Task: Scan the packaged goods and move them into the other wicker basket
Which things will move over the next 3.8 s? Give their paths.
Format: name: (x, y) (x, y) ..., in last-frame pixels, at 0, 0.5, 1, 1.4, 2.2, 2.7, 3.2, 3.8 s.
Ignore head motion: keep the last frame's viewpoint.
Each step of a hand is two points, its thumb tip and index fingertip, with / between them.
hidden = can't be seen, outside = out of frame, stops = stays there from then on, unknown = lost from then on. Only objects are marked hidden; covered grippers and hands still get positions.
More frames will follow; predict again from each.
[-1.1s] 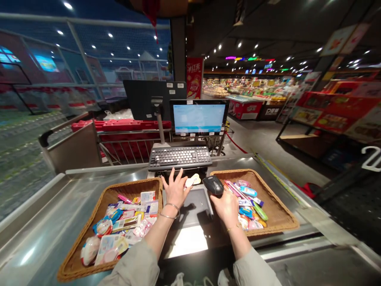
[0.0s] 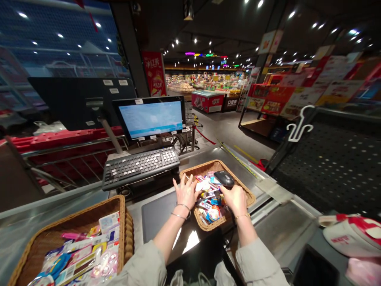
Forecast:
black handheld barcode scanner: (224, 180) (215, 178) (180, 182) (164, 190) (151, 199) stops
left hand: (201, 190)/(199, 183) (192, 187)/(190, 179) (153, 200)/(150, 191) (123, 216)/(121, 206) (89, 250)/(92, 241) (79, 254)/(85, 248) (83, 243)/(90, 244) (86, 244)/(90, 245)
right hand: (222, 186)/(227, 190) (213, 185)/(217, 189) (179, 191)/(184, 193) (162, 199)/(169, 198) (150, 209)/(158, 206) (149, 208)/(157, 206) stops

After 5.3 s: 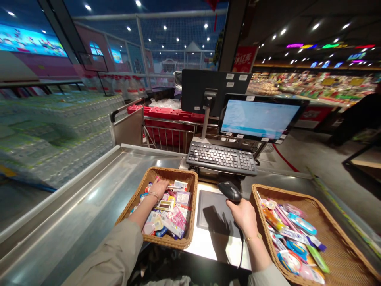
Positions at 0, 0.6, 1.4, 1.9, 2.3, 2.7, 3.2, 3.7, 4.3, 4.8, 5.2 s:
black handheld barcode scanner: (230, 191) (231, 193) (226, 194) (222, 195) (221, 196) (223, 197) (236, 197) (269, 205) (317, 223) (338, 233) (335, 231)
white and purple candy stick pack: (176, 188) (181, 183) (199, 178) (203, 178) (204, 179) (205, 178) (212, 178) (233, 182) (262, 199) (270, 205) (269, 204)
left hand: (168, 187)/(168, 188) (176, 187)/(176, 183) (194, 183)/(193, 178) (199, 184)/(198, 179) (200, 184)/(199, 180) (202, 184)/(200, 180) (209, 184)/(207, 179) (230, 188)/(228, 182) (258, 200)/(258, 195) (277, 216)/(280, 214) (273, 208)/(285, 204)
right hand: (230, 200)/(232, 202) (231, 203)/(233, 204) (229, 207)/(227, 203) (225, 208)/(224, 205) (225, 209)/(224, 206) (227, 210)/(225, 207) (239, 210)/(238, 205) (268, 215)/(269, 211) (309, 227)/(314, 230) (331, 240)/(335, 241) (329, 238)/(331, 240)

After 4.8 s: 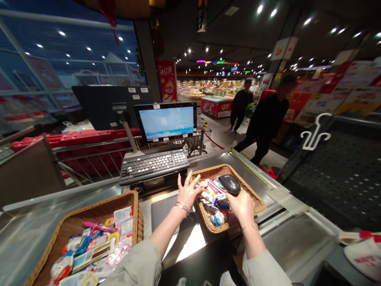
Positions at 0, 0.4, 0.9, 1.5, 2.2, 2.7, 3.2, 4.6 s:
black handheld barcode scanner: (230, 184) (229, 184) (208, 182) (171, 190) (162, 195) (164, 193) (164, 194) (166, 199)
pink candy tube: (97, 226) (97, 226) (97, 226) (97, 226) hidden hidden hidden (142, 216)
left hand: (203, 193)/(204, 191) (198, 189)/(204, 182) (181, 191)/(178, 181) (137, 211)/(134, 199) (102, 230)/(103, 219) (104, 229)/(106, 226) (95, 229)/(100, 232) (126, 228)/(124, 225)
right hand: (227, 191)/(231, 190) (226, 191)/(230, 190) (204, 189)/(210, 190) (171, 198)/(176, 198) (162, 204)/(167, 202) (163, 202)/(170, 200) (164, 202)/(169, 200) (168, 208)/(171, 205)

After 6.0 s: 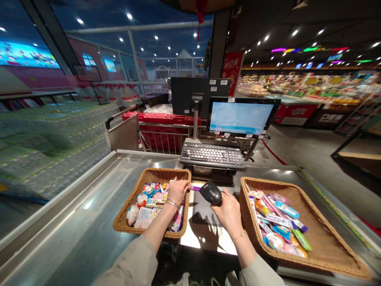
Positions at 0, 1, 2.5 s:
pink candy tube: (193, 188) (189, 184) (200, 180)

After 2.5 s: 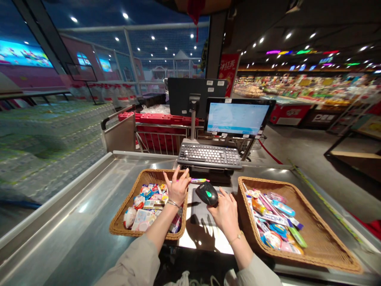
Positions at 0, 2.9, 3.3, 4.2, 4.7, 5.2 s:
black handheld barcode scanner: (207, 194) (298, 206) (280, 198) (225, 189) (210, 190) (212, 188)
pink candy tube: (198, 180) (255, 195) stops
left hand: (190, 181)/(191, 181) (264, 195)/(269, 187) (252, 190)/(252, 177) (199, 192)/(196, 179) (172, 195)/(170, 184) (154, 192)/(153, 183)
right hand: (212, 205)/(210, 201) (296, 215)/(300, 212) (277, 206)/(283, 204) (227, 199)/(229, 197) (212, 198)/(214, 195) (215, 196)/(216, 193)

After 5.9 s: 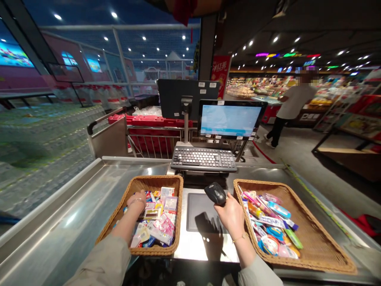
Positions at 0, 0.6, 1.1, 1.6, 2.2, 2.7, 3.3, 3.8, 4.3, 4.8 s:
black handheld barcode scanner: (215, 194) (218, 194) (216, 197) (215, 199) (215, 199) (214, 199) (211, 198) (226, 198) (229, 208) (229, 209)
blue and white candy egg: hidden hidden (168, 191) (182, 201) (181, 200) (179, 201) (183, 199) (202, 231) (198, 235) (202, 232)
left hand: (143, 203)/(143, 195) (148, 199)/(144, 194) (169, 195)/(167, 182) (182, 208)/(184, 193) (180, 208)/(182, 189) (178, 210)/(181, 191) (177, 205)/(184, 194) (196, 217)/(199, 201) (201, 246)/(200, 227) (206, 237)/(200, 224)
right hand: (220, 204)/(220, 199) (222, 206)/(221, 202) (220, 207)/(219, 203) (220, 209)/(219, 206) (220, 210)/(219, 208) (220, 210)/(218, 207) (217, 211)/(215, 204) (227, 209)/(228, 209) (233, 220)/(232, 217) (234, 221)/(232, 219)

